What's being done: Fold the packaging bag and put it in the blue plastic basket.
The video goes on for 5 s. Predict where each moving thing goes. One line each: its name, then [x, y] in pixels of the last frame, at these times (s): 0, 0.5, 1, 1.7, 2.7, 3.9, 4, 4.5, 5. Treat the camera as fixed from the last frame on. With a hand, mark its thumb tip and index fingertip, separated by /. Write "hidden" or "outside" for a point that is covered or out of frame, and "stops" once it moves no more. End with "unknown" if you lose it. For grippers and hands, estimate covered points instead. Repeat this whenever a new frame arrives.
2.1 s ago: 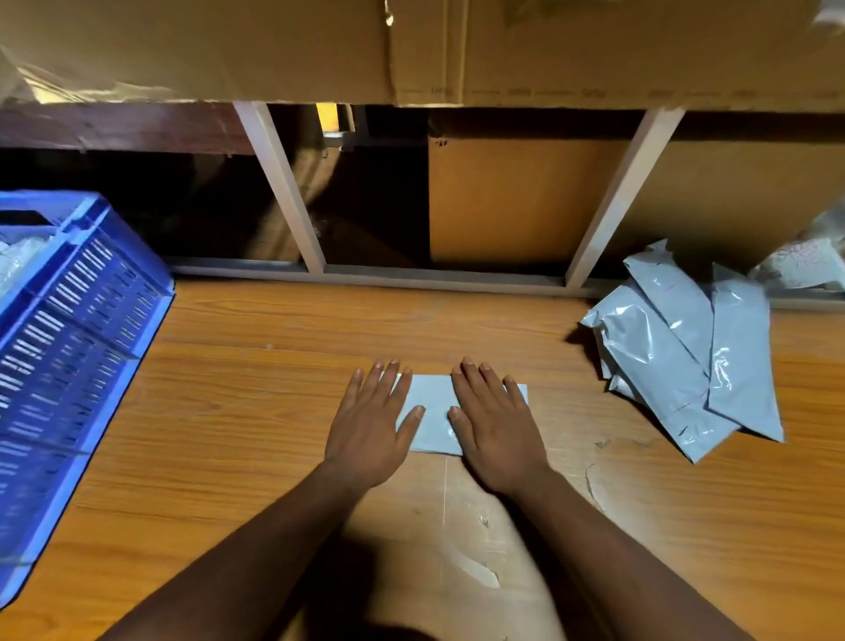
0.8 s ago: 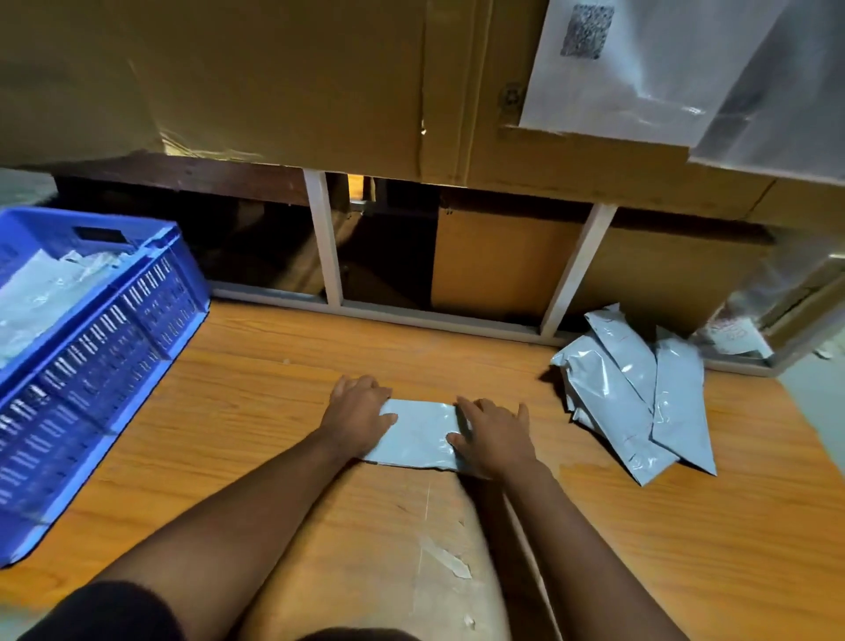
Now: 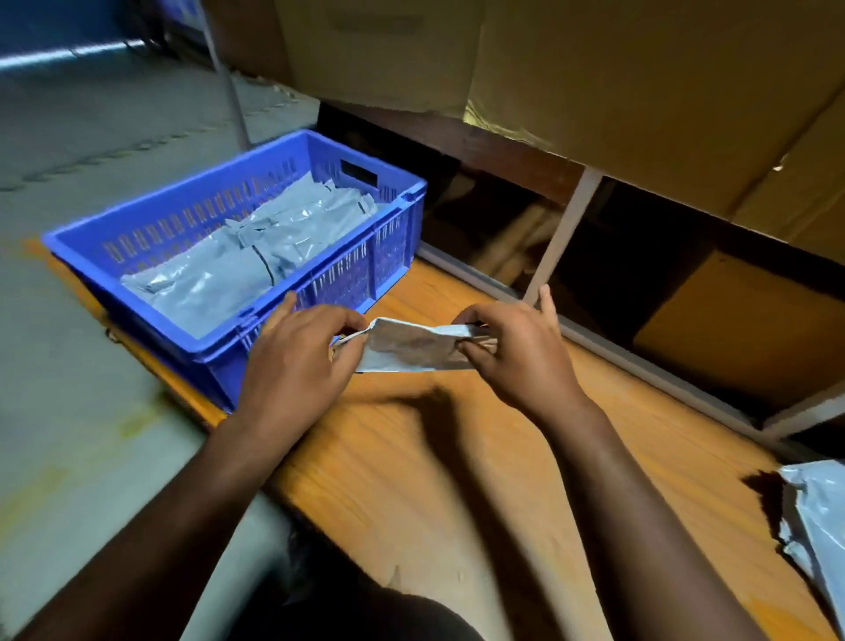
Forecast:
grey plastic packaging bag: [412, 348] [199, 206] [212, 289] [213, 298] [206, 279] hidden hidden hidden hidden
grey plastic packaging bag: [821, 529] hidden hidden hidden hidden [838, 557] outside [715, 539] [602, 503]
left hand: [359, 335]/[360, 328] [156, 235]/[163, 212] [194, 308]/[184, 294] [164, 311]/[164, 299] [362, 299]/[370, 278] outside/[796, 467] [833, 502]/[796, 472] [669, 491]/[675, 489] [554, 459]/[559, 440]
right hand: [464, 341]/[460, 328] [264, 199]/[261, 181] [233, 270]/[227, 269] [236, 271]/[227, 268] [443, 310]/[436, 303] outside/[842, 613] outside [748, 566]/[765, 554] [611, 504]/[613, 469]

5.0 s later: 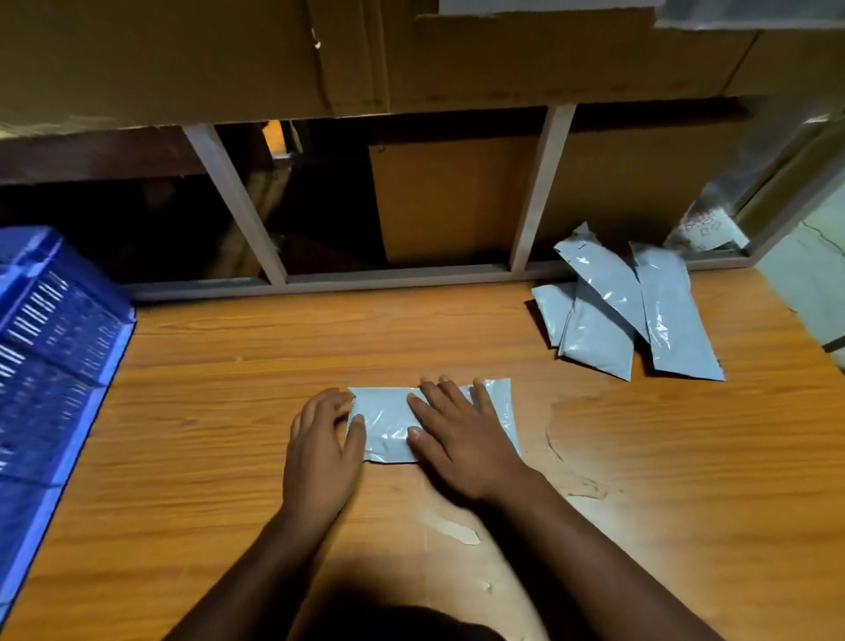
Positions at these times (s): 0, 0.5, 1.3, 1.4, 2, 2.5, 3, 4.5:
grey plastic packaging bag: [425, 420] [430, 420] [425, 422] [426, 421] [426, 420] [429, 421] [421, 422] [408, 367]
left hand: [356, 420]/[352, 400] [409, 400]/[404, 373] [408, 412]/[389, 376] [410, 412]/[387, 374] [412, 411]/[391, 369] [403, 405]/[401, 378] [409, 414]/[376, 368] [354, 378]/[349, 363]
right hand: [415, 426]/[412, 390] [418, 405]/[417, 375] [443, 408]/[448, 376] [448, 408]/[454, 373] [446, 405]/[452, 368] [418, 406]/[416, 378] [442, 403]/[451, 365] [474, 371]/[466, 361]

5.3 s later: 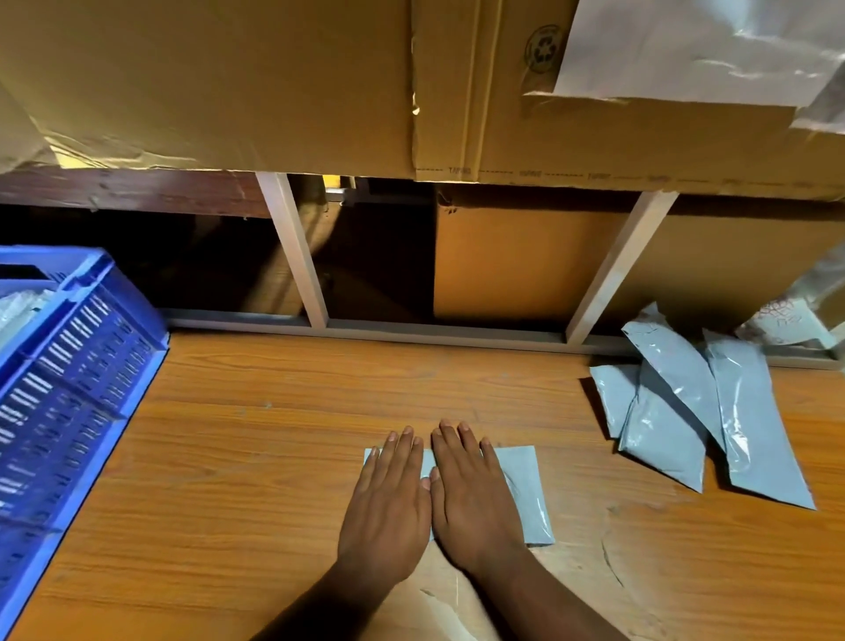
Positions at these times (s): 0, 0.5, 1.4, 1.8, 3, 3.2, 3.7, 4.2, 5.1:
grey plastic packaging bag: [452, 496] [447, 501] [458, 508] [456, 499] [343, 567] [153, 553] outside outside outside
left hand: [421, 478]/[415, 450] [421, 493]/[388, 438] [439, 519]/[436, 465] [437, 508]/[418, 447] [318, 524]/[319, 507] [182, 507]/[178, 494] outside outside outside
right hand: [436, 472]/[436, 433] [469, 488]/[489, 438] [449, 519]/[452, 469] [488, 505]/[502, 451] [377, 515]/[380, 490] [267, 480]/[263, 462] outside outside outside

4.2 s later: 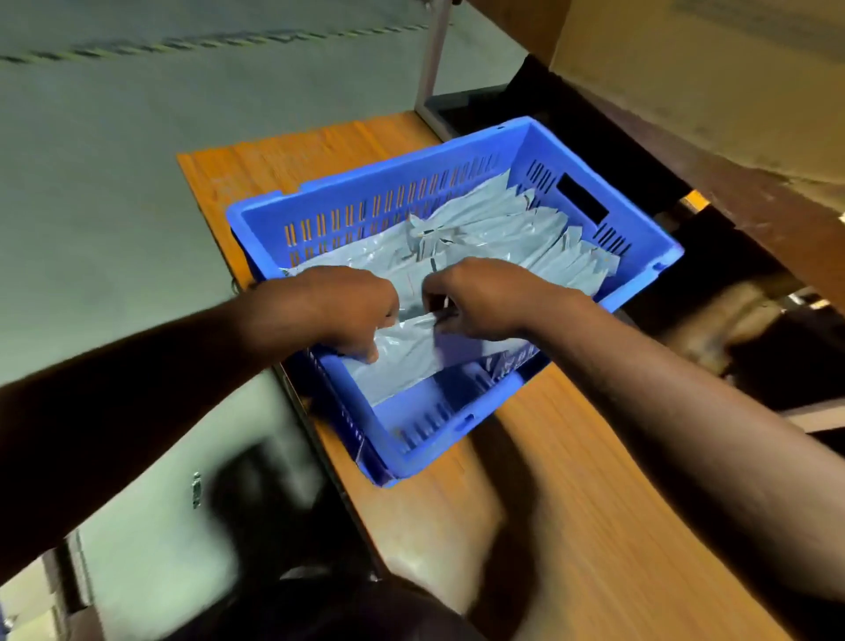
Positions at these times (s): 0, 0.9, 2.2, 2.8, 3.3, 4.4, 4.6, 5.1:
grey plastic packaging bag: [422, 350] [415, 351] [380, 301] [376, 303] [386, 321] [554, 491] hidden hidden
left hand: [374, 357]/[375, 325] [376, 365]/[370, 348] [367, 292]/[360, 260] [362, 312]/[354, 272] [382, 332]/[363, 243] [800, 630]/[797, 607] outside outside
right hand: [445, 324]/[436, 309] [440, 327]/[429, 330] [361, 310]/[394, 310] [372, 326]/[368, 324] [407, 317]/[408, 336] outside outside outside

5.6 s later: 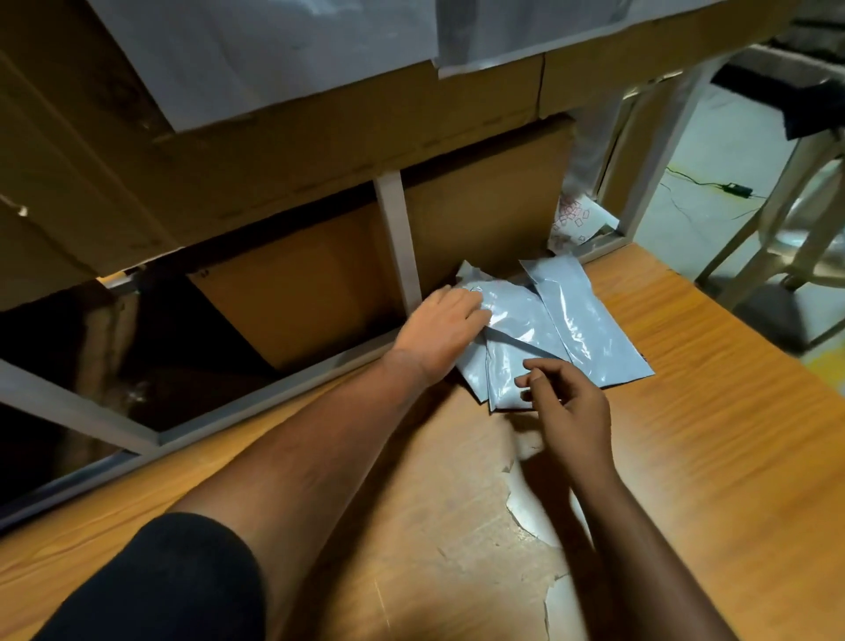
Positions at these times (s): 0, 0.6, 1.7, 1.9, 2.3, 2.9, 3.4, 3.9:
grey plastic packaging bag: [512, 313] [461, 361] [370, 545] [371, 546] [373, 547] [368, 559] [376, 562] [371, 565]
left hand: [461, 334]/[484, 315] [410, 390]/[408, 381] [332, 561]/[311, 526] [331, 562]/[310, 528] [333, 562]/[310, 523] [327, 560]/[302, 515] [353, 563]/[317, 522] [330, 567]/[312, 523]
right hand: [535, 375]/[524, 368] [442, 424]/[452, 373] [348, 541]/[337, 506] [347, 541]/[334, 504] [349, 539]/[331, 500] [367, 510]/[360, 460] [380, 534]/[377, 482] [366, 531]/[366, 477]

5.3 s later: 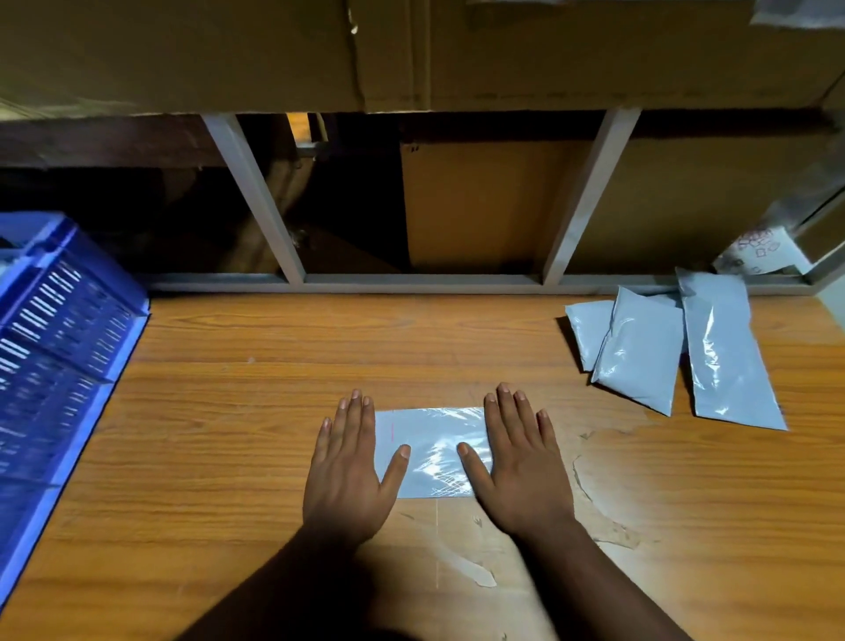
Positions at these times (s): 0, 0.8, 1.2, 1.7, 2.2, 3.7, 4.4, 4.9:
grey plastic packaging bag: [430, 452] [433, 453] [432, 452] [433, 454] [433, 463] [436, 414] stops
left hand: [402, 445]/[366, 400] [409, 433]/[404, 394] [410, 441]/[405, 405] [367, 413]/[370, 380] [356, 435]/[364, 409] [414, 402]/[418, 376] [415, 406]/[408, 370] [421, 395]/[412, 361]
right hand: [469, 443]/[494, 394] [429, 439]/[431, 401] [450, 446]/[463, 404] [492, 428]/[496, 399] [483, 435]/[487, 404] [425, 399]/[427, 368] [440, 402]/[443, 366] [457, 393]/[461, 359]

